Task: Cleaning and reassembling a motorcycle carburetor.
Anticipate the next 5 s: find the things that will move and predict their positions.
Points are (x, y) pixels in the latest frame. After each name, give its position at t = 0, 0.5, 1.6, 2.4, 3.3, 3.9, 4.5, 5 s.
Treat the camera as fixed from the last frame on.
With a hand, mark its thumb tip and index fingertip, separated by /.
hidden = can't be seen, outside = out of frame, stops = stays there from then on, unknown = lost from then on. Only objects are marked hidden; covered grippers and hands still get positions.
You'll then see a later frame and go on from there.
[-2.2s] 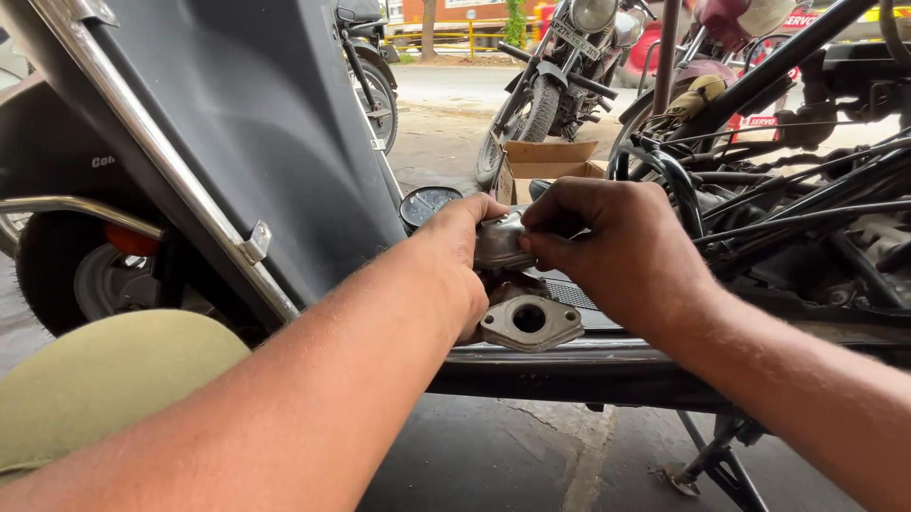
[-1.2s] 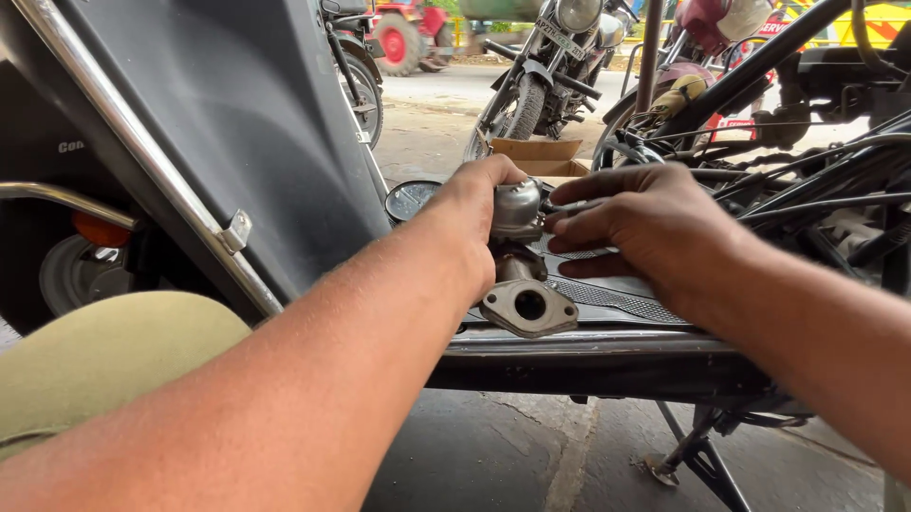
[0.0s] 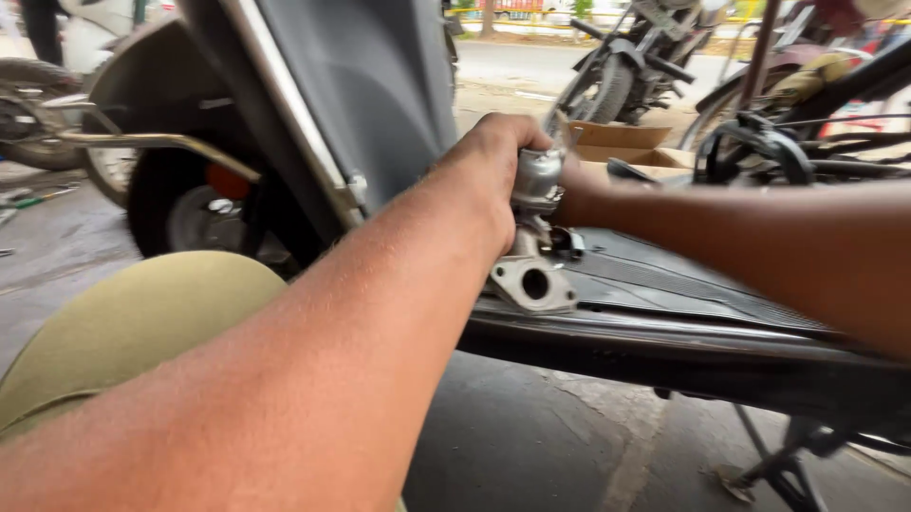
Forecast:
silver carburetor with intake flange: (531, 228) (693, 272) (665, 269) (655, 261) (675, 266) (682, 260) (684, 259) (686, 276)
left hand: (553, 130)/(554, 144) (763, 163)/(743, 195) (717, 174)/(688, 203) (701, 167)/(689, 198) (708, 174)/(664, 210) (713, 165)/(651, 217) (716, 168)/(644, 217) (733, 185)/(615, 226)
right hand: (532, 186)/(523, 173) (808, 101)/(795, 95) (720, 153)/(689, 144) (696, 146)/(683, 146) (678, 152)/(683, 161) (684, 151)/(676, 152) (676, 152)/(678, 155) (690, 154)/(688, 153)

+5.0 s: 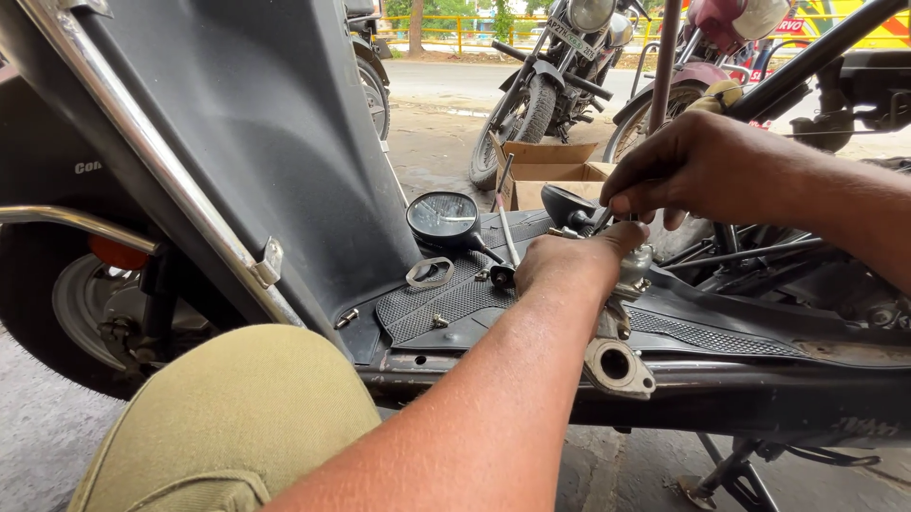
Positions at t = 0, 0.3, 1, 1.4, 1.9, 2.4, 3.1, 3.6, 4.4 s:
silver carburetor with intake flange: (618, 313) (619, 314) (621, 320) (616, 324) (614, 316) (605, 309) (589, 301) (592, 312) (589, 302)
left hand: (647, 229)/(551, 267) (653, 228)/(562, 258) (658, 238)/(564, 261) (667, 248)/(574, 259) (657, 244)/(577, 258) (647, 234)/(592, 250) (637, 224)/(616, 244) (652, 236)/(613, 258) (634, 221)/(608, 246)
right hand: (607, 205)/(606, 201) (595, 204)/(624, 219) (599, 211)/(633, 221) (602, 200)/(653, 238) (600, 205)/(636, 232) (611, 205)/(615, 208) (619, 199)/(621, 209) (633, 216)/(626, 217) (622, 199)/(619, 203)

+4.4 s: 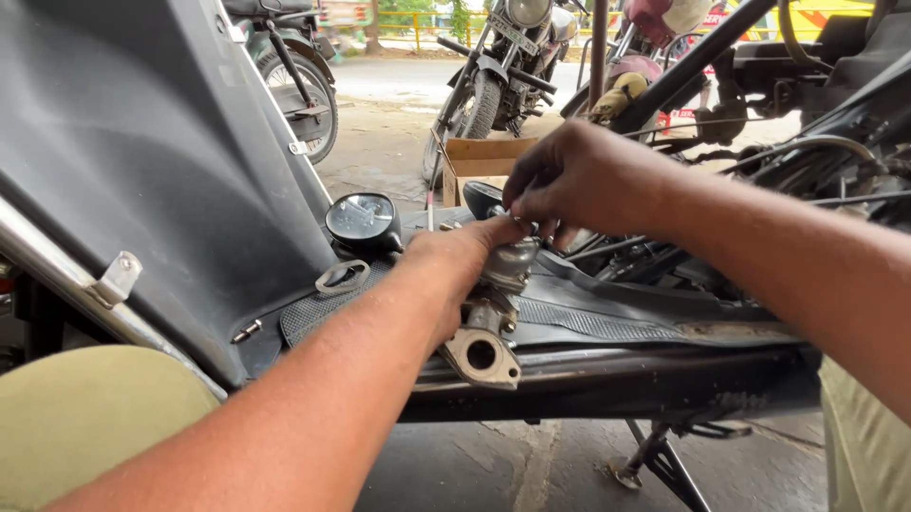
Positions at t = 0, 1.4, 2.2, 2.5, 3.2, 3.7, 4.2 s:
right hand: (512, 202)/(514, 206) (503, 210)/(483, 204) (481, 205)/(494, 212) (477, 207)/(501, 210) (488, 202)/(490, 203) (491, 202)/(502, 208) (480, 202)/(496, 207)

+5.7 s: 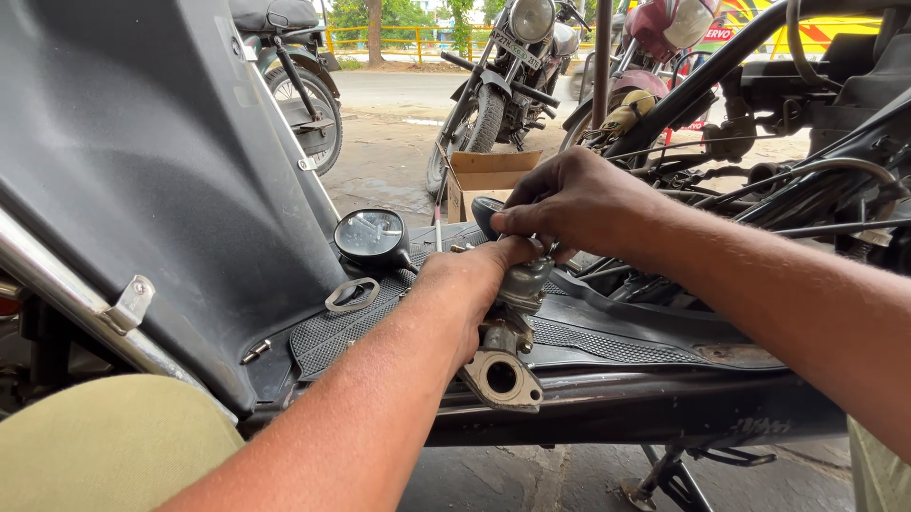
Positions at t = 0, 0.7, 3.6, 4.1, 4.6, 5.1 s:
left hand: (536, 246)/(521, 266) (540, 245)/(522, 268) (539, 260)/(532, 281) (535, 242)/(526, 265) (541, 244)/(527, 274) (549, 256)/(512, 292)

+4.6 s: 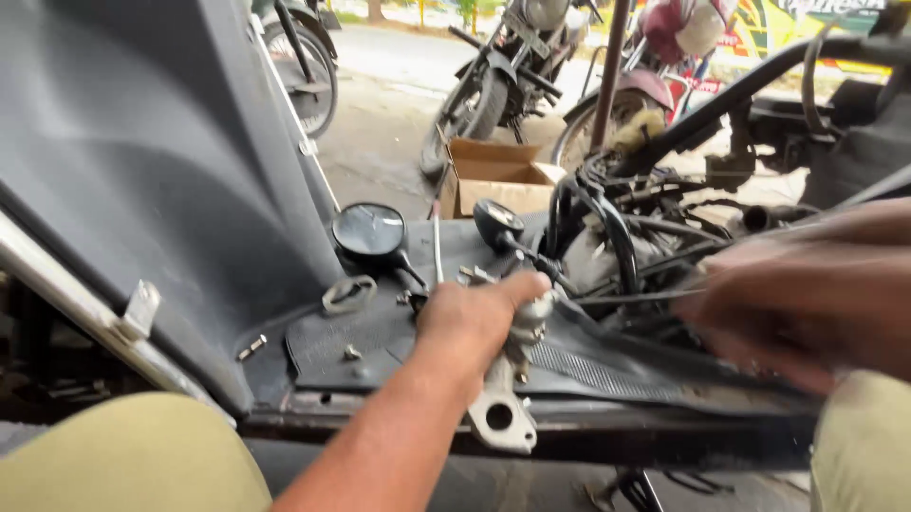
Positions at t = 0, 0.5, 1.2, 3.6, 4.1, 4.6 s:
left hand: (542, 280)/(523, 306) (547, 293)/(505, 320) (538, 284)/(519, 298) stops
right hand: (815, 291)/(796, 294) (510, 260)/(492, 235) (516, 264)/(507, 261) (749, 275)/(736, 265) unknown

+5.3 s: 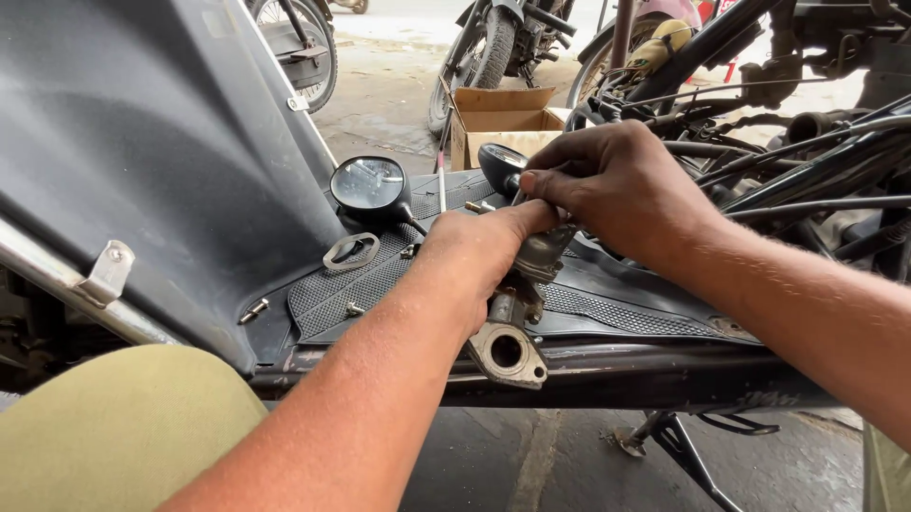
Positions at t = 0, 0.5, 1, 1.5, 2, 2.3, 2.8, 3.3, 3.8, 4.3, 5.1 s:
silver carburetor with intake flange: (520, 296) (522, 297) (529, 305) (535, 283) (532, 300) stops
left hand: (560, 210)/(542, 235) (565, 217)/(534, 237) (580, 224)/(550, 238) (588, 206)/(545, 218) (575, 224)/(557, 234) (580, 218)/(558, 236) (583, 219)/(558, 241) (581, 217)/(562, 239) (580, 217)/(566, 242) (582, 221)/(567, 245) (587, 222)/(560, 235)
right hand: (529, 184)/(531, 186) (532, 189)/(528, 181) (539, 199)/(545, 199) (536, 184)/(544, 186) (524, 192)/(549, 201) (540, 189)/(541, 191) (548, 191)/(548, 198) (545, 190)/(554, 194) (542, 186)/(538, 185) (527, 180)/(568, 206) (521, 179)/(537, 202)

